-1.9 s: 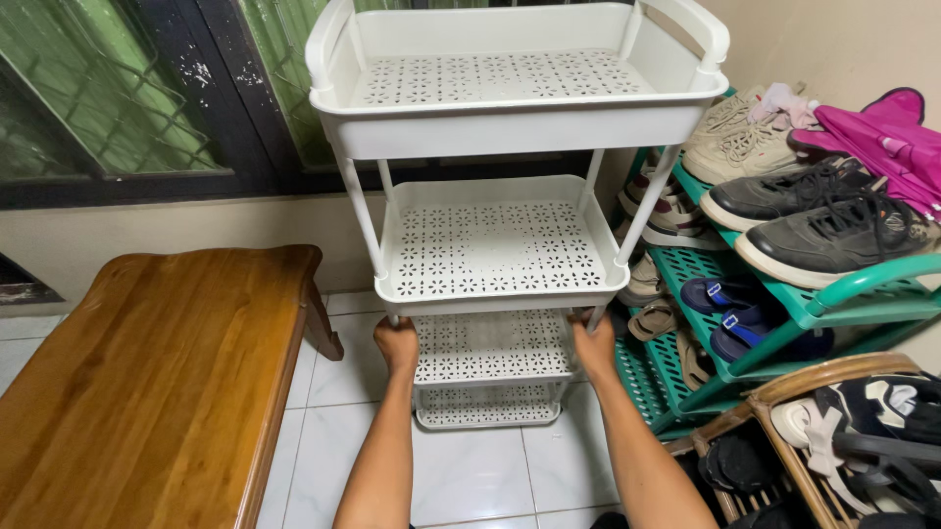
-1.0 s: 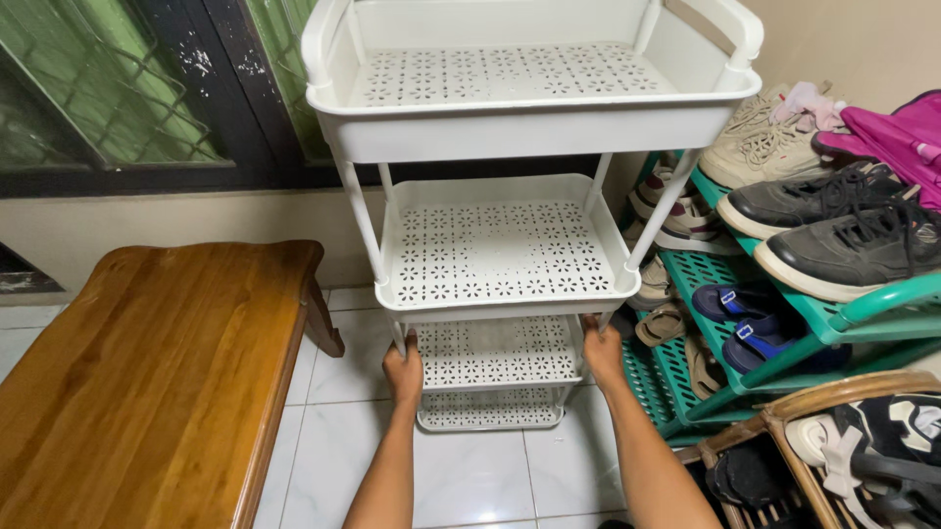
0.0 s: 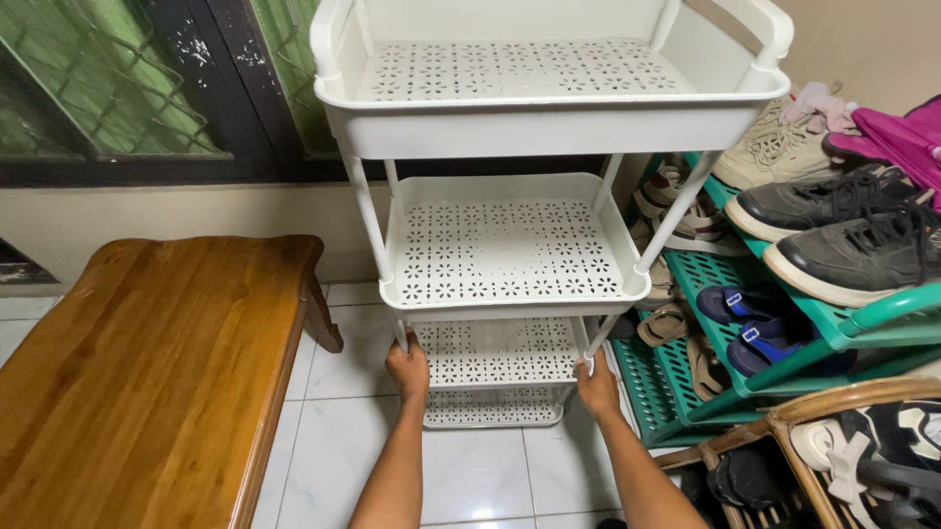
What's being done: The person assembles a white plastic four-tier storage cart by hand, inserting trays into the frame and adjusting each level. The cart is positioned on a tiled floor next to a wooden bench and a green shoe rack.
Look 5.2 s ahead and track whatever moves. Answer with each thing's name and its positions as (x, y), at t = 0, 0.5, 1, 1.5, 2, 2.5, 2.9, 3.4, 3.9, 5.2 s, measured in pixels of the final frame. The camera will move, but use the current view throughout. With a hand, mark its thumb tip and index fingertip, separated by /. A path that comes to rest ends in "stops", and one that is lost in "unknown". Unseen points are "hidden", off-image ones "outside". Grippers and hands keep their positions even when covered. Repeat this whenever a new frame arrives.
left hand: (409, 324)/(412, 330) (409, 325)/(411, 331) (417, 351)/(410, 355) (416, 352)/(413, 355) (420, 352)/(414, 354) (417, 352)/(412, 353) (421, 346)/(415, 346) (422, 353)/(417, 353) (417, 385)/(412, 369) (427, 334)/(418, 329)
right hand: (578, 355)/(590, 333) (582, 359)/(589, 326) (581, 360)/(587, 328) (580, 359)/(586, 328) (569, 401)/(586, 381) (573, 378)/(578, 382) (566, 393)/(578, 399) (524, 360)/(544, 338) (511, 358)/(533, 348) (512, 359)/(533, 352)

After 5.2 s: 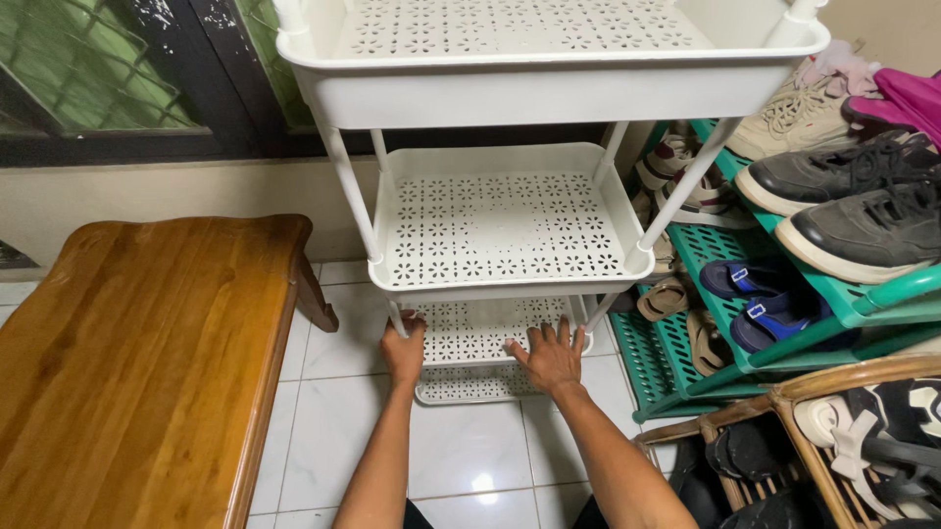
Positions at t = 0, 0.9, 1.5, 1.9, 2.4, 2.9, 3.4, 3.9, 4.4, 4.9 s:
white plastic four-tier storage cart: (504, 225) (503, 220) (507, 227) (510, 229) (514, 233) (511, 234) (511, 235) (519, 236) (525, 241) (519, 233)
left hand: (421, 315)/(412, 310) (398, 308)/(357, 291) (393, 206)/(388, 234) (391, 203)/(388, 234) (392, 203)/(386, 232) (387, 133)/(360, 142) (367, 120)/(362, 128) outside outside outside
right hand: (508, 340)/(530, 331) (508, 341)/(529, 335) (509, 344)/(530, 333) (677, 270)/(698, 275) (691, 121)/(690, 136) (692, 123)/(687, 140) (693, 122)/(690, 146) (695, 137)/(691, 139) (696, 141)/(693, 135) (696, 145)/(691, 136)

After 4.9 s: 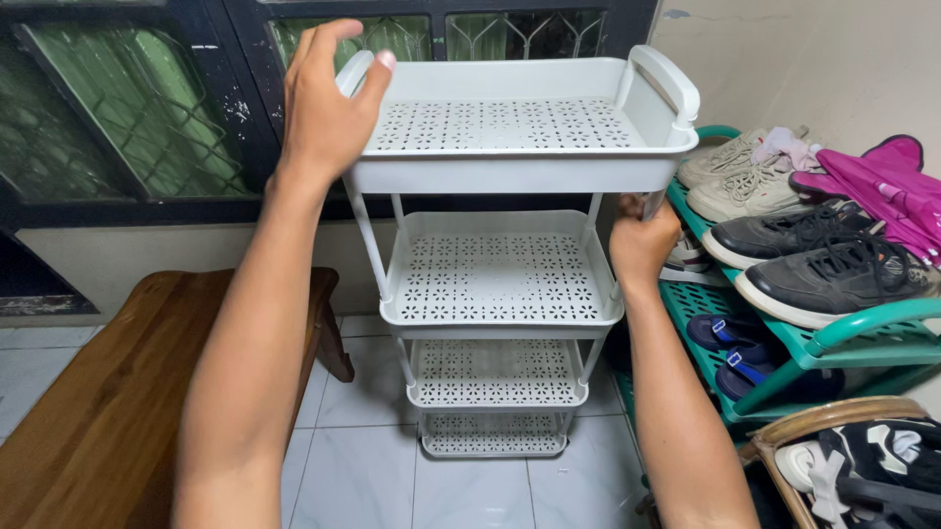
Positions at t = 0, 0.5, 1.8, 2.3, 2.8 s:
left hand: (385, 60)/(355, 27) (462, 200)/(440, 141) (336, 88)/(352, 71) (333, 74)/(331, 54) (461, 166)/(409, 147)
right hand: (632, 206)/(628, 199) (641, 192)/(717, 147) (621, 152)/(661, 143) (624, 156)/(662, 144) (636, 152)/(662, 144)

